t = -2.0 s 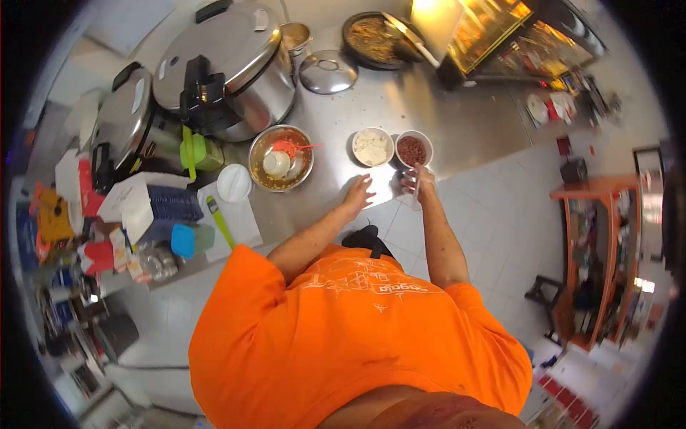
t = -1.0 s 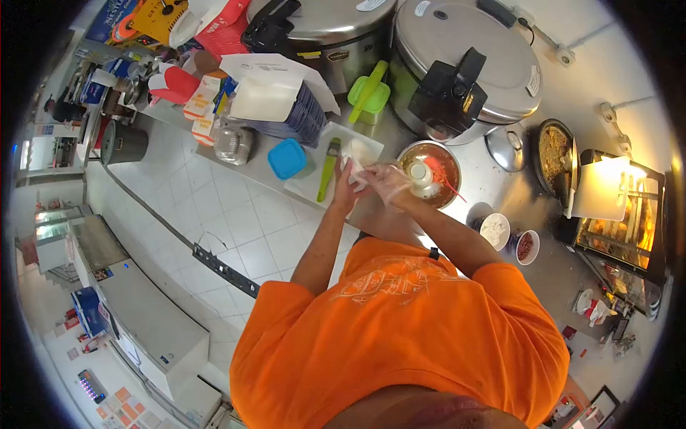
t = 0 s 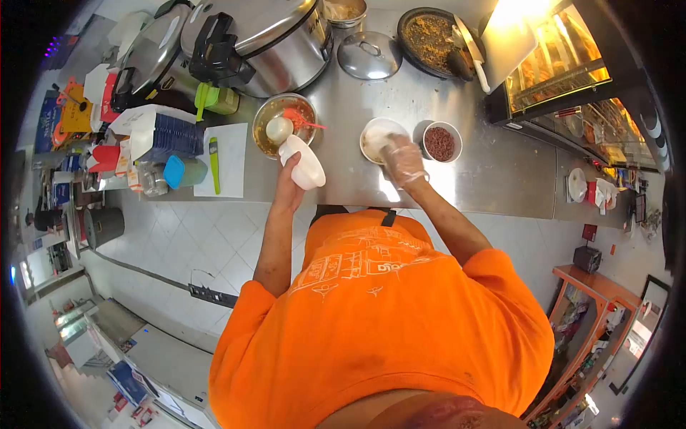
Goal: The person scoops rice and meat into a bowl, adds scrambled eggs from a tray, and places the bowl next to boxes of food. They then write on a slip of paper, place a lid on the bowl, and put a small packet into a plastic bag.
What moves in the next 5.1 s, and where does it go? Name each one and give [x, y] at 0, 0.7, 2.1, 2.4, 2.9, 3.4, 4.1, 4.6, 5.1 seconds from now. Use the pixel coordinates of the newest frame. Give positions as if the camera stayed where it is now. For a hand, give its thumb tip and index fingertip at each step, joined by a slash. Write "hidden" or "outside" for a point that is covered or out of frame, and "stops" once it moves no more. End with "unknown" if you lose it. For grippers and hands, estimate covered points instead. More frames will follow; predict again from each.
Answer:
red paper bowl of white rice: [377, 144] [377, 144] [377, 144] [377, 144] [389, 144] [525, 173] [541, 173] stops
blue paper bowl of red rice: [439, 143] [439, 143] [439, 143] [440, 142] [520, 221] [551, 191] stops
stack of white divided bowl inserts: [303, 163] [299, 154] [229, 149] [231, 155] stops
white divided bowl insert: [384, 139] [380, 141] [381, 142] [381, 142] [390, 140] [527, 173] [542, 172] stops
white divided bowl insert: hidden hidden [442, 140] [441, 140] [523, 222] [552, 191] stops
clear plastic liner sheet: hidden hidden hidden hidden [578, 185] [578, 185] [570, 180] [570, 179] [588, 173]
left hand: [296, 156]/[296, 145] [285, 144]/[289, 132] [213, 155]/[220, 144] [229, 163]/[222, 170] [383, 154]/[381, 148] [519, 180]/[516, 175] [549, 187]/[546, 174] [541, 213]/[536, 206] [481, 244]/[474, 244]
right hand: [388, 156]/[388, 148] [357, 140]/[359, 136] [430, 152]/[432, 151] [432, 159]/[430, 151] [516, 232]/[517, 228] [564, 199]/[562, 198] [576, 177]/[574, 174] [576, 177]/[574, 175] [590, 176]/[589, 175]

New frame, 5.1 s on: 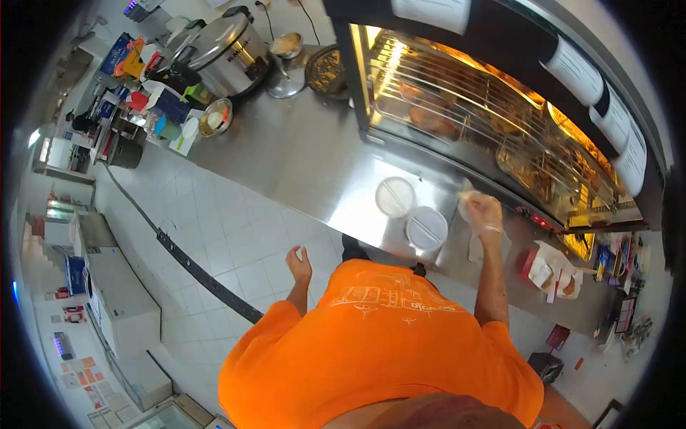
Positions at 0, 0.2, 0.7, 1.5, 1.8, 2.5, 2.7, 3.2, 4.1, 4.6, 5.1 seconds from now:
blue paper bowl of red rice: [426, 228] [426, 228] [426, 228] [426, 228] [426, 228] [496, 242] [490, 235] stops
white divided bowl insert: [427, 228] [427, 228] [427, 228] [427, 228] [427, 228] [498, 241] [491, 235] stops
clear plastic liner sheet: [467, 199] [328, 140] [323, 58] [327, 72] stops
sliding glass door of food warmer: [541, 172] [541, 172] [541, 172] [541, 172] [541, 172] [541, 172] [541, 172] [541, 172] [549, 161] [549, 158] [538, 147]
left hand: [304, 249]/[299, 247] [289, 243]/[285, 243] [260, 247]/[260, 249] [270, 229]/[272, 229] [294, 203]/[297, 203] [398, 205]/[386, 195] [414, 224]/[404, 213] [390, 193]/[384, 186] [385, 237]/[375, 215] [352, 214]/[338, 200] [398, 198]/[387, 182]
right hand: [465, 202]/[469, 202] [335, 141]/[337, 139] [314, 70]/[316, 59] [315, 89]/[316, 85] [371, 167]/[377, 172] [501, 252]/[494, 255] [498, 245]/[494, 248] [523, 251]/[516, 253] [601, 226]/[597, 222] [597, 222]/[597, 221] [576, 208]/[577, 200]

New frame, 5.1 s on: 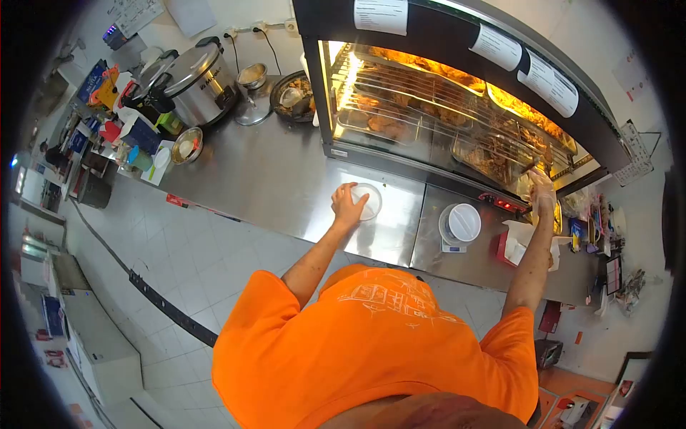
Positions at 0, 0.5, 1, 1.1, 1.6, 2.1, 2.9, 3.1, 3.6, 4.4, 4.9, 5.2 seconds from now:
sliding glass door of food warmer: [488, 134] [450, 119] [435, 124] stops
left hand: [366, 197]/[354, 184] [406, 213]/[392, 202] [399, 256]/[384, 252] [393, 256]/[375, 251] [378, 214]/[338, 210] [362, 186]/[322, 184] [381, 232]/[370, 221] [380, 240]/[368, 230] [394, 255]/[383, 248] [385, 275]/[375, 270] [367, 271]/[358, 267] [363, 260]/[355, 256]
right hand: [533, 174]/[532, 168] [505, 173]/[503, 155] [506, 179]/[499, 161] [509, 188]/[502, 172] [520, 204]/[514, 198] [515, 194]/[510, 188] [519, 200]/[526, 201] [526, 194]/[535, 188] [524, 174]/[521, 172] [535, 105]/[534, 99] [549, 112]/[549, 109] [546, 110]/[546, 108]

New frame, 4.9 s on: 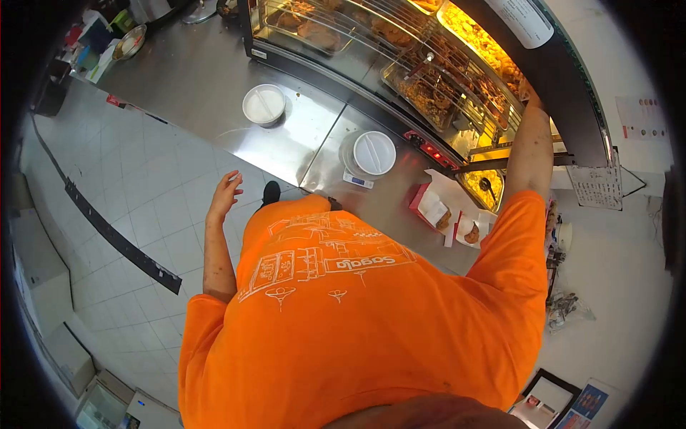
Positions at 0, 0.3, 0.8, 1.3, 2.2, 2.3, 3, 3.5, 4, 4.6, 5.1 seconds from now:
handful of fried chicken bites: hidden hidden hidden hidden hidden [499, 66] [482, 98] [380, 146] [383, 147] [383, 147] [382, 153]
left hand: [240, 175]/[238, 172] [238, 162]/[237, 159] [236, 155]/[236, 154] [235, 145]/[236, 145] [237, 139]/[238, 140] [238, 138]/[239, 139] [235, 147]/[237, 149] [246, 143]/[247, 143] [247, 152]/[247, 151] [336, 150]/[332, 142] [346, 164]/[342, 157]
right hand: [518, 70]/[519, 68] [515, 66]/[516, 66] [513, 48]/[515, 51] [516, 61]/[516, 64] [502, 48]/[502, 54] [500, 46]/[500, 52] [495, 85]/[487, 89] [374, 138]/[380, 137] [402, 146]/[406, 143] [392, 164]/[396, 166] [390, 164]/[393, 159]

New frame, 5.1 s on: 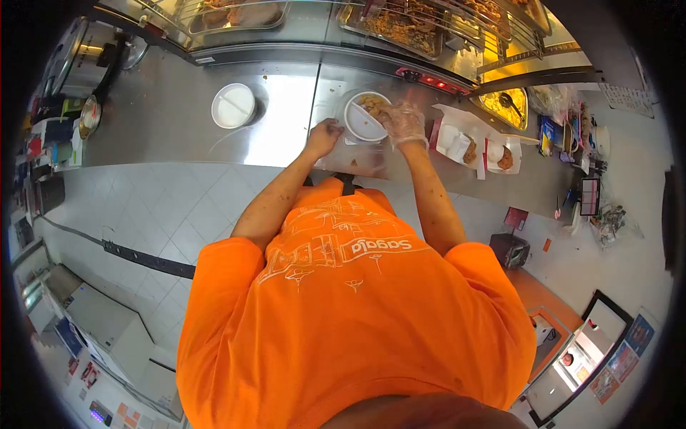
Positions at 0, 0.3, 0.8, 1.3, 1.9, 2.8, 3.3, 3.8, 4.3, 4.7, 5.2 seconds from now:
left hand: [341, 130]/[336, 122] [338, 129]/[336, 120] [343, 129]/[335, 120] [306, 141]/[304, 132] [272, 150]/[272, 145] [261, 152]/[264, 148] [241, 181]/[244, 176] [263, 236]/[268, 234] [251, 226]/[254, 228] [242, 204]/[243, 206] [247, 208]/[247, 209]
right hand: [387, 117]/[388, 109] [381, 117]/[384, 107] [384, 118]/[386, 112] [407, 65]/[411, 60] [372, 119]/[371, 117] [434, 38]/[444, 41] outside outside outside outside [491, 33]/[486, 37]

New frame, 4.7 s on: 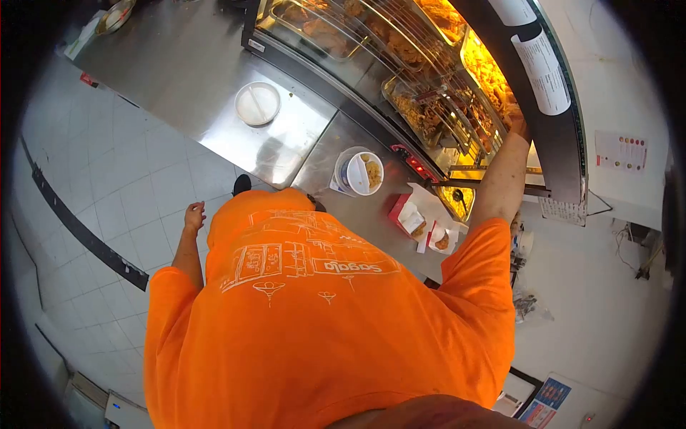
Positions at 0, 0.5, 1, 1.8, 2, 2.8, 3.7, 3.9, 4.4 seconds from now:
blue paper bowl of red rice: [362, 173] [362, 173] [362, 173] [362, 173] [362, 173] [362, 173] [450, 271] [456, 268] [475, 256]
white divided bowl insert: [364, 173] [364, 173] [364, 173] [364, 173] [364, 173] [364, 173] [452, 271] [458, 269] [478, 258]
handful of fried chicken bites: [373, 172] [373, 172] [373, 172] [373, 172] [373, 172] [373, 172] [457, 272] [462, 271] [480, 261]
handful of fried chicken bites: hidden [480, 154] [376, 173] [379, 178] [379, 176] [375, 180] [454, 278] [459, 275] [476, 264]
left hand: [203, 201]/[201, 204] [205, 207]/[202, 209] [208, 190]/[204, 192] [205, 193]/[201, 195] [207, 188]/[203, 189] [246, 167]/[244, 169] [385, 181]/[382, 169] [357, 171]/[348, 158] [244, 115]/[237, 121]
right hand: [533, 106]/[531, 106] [493, 152]/[490, 154] [386, 165]/[383, 169] [385, 180]/[390, 176] [387, 177]/[391, 174] [381, 187]/[384, 189] [445, 278]/[438, 278] [452, 276]/[448, 279] [418, 197]/[426, 188]

